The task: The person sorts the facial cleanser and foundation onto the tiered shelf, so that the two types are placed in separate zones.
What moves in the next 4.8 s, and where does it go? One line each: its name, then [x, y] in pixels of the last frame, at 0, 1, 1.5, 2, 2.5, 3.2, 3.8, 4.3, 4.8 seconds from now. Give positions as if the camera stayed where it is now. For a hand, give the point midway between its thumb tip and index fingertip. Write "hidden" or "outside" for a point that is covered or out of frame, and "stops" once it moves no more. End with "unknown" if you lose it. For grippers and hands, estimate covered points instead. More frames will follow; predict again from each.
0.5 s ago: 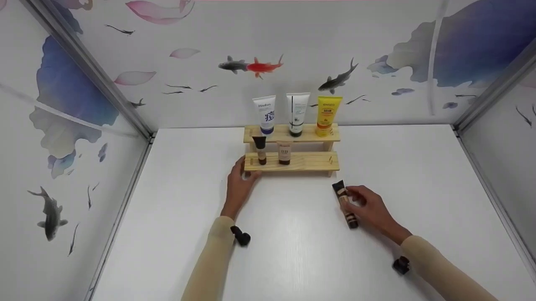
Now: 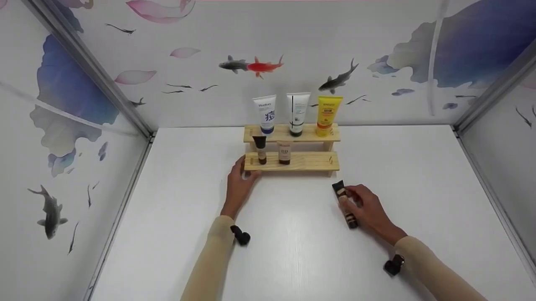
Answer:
black and tan foundation tube: [345, 204] [344, 203] [354, 195] [360, 184] [358, 174] [351, 164] [341, 156] [329, 152] [321, 149]
right hand: [346, 195] [345, 196] [357, 188] [363, 180] [362, 174] [355, 163] [344, 155] [333, 153] [324, 148]

